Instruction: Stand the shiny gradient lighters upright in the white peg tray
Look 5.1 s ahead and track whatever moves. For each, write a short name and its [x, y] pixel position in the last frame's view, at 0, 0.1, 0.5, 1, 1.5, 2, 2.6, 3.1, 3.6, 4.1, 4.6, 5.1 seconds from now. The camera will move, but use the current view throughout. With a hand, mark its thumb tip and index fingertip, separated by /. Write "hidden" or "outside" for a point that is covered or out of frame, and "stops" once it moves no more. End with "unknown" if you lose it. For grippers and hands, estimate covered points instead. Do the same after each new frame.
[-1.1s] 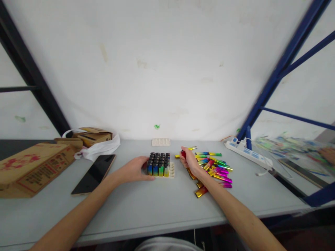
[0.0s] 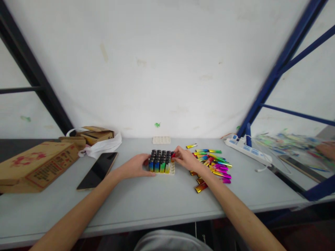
silver-gold gradient lighter: [192, 146] [192, 146] [190, 145] [190, 142] [186, 149] [184, 150] [182, 150] [172, 161] stops
green-gold gradient lighter: [180, 153] [180, 153] [180, 153] [180, 153] [180, 153] [180, 153] [180, 153] [181, 153] [181, 154] [181, 154] [186, 147] [188, 146]
right hand: [173, 159]/[174, 156] [173, 158]/[174, 156] [192, 148]/[187, 144] [187, 143]/[186, 142] [182, 141]/[180, 146] [183, 144]/[186, 153] [181, 143]/[177, 148] [172, 158]/[177, 158] [175, 153]/[180, 158] [181, 154]/[181, 153] [182, 143]/[187, 147] [182, 141]/[186, 151]

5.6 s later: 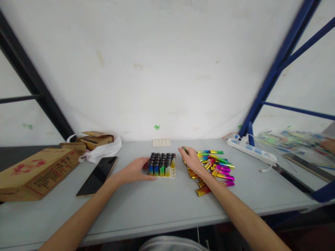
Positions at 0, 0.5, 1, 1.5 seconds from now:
green-gold gradient lighter: [185, 152] [185, 149] [173, 163] [173, 165]
right hand: [179, 148]/[184, 156] [180, 145]/[179, 150] [175, 160]/[175, 160] [175, 164]/[177, 163]

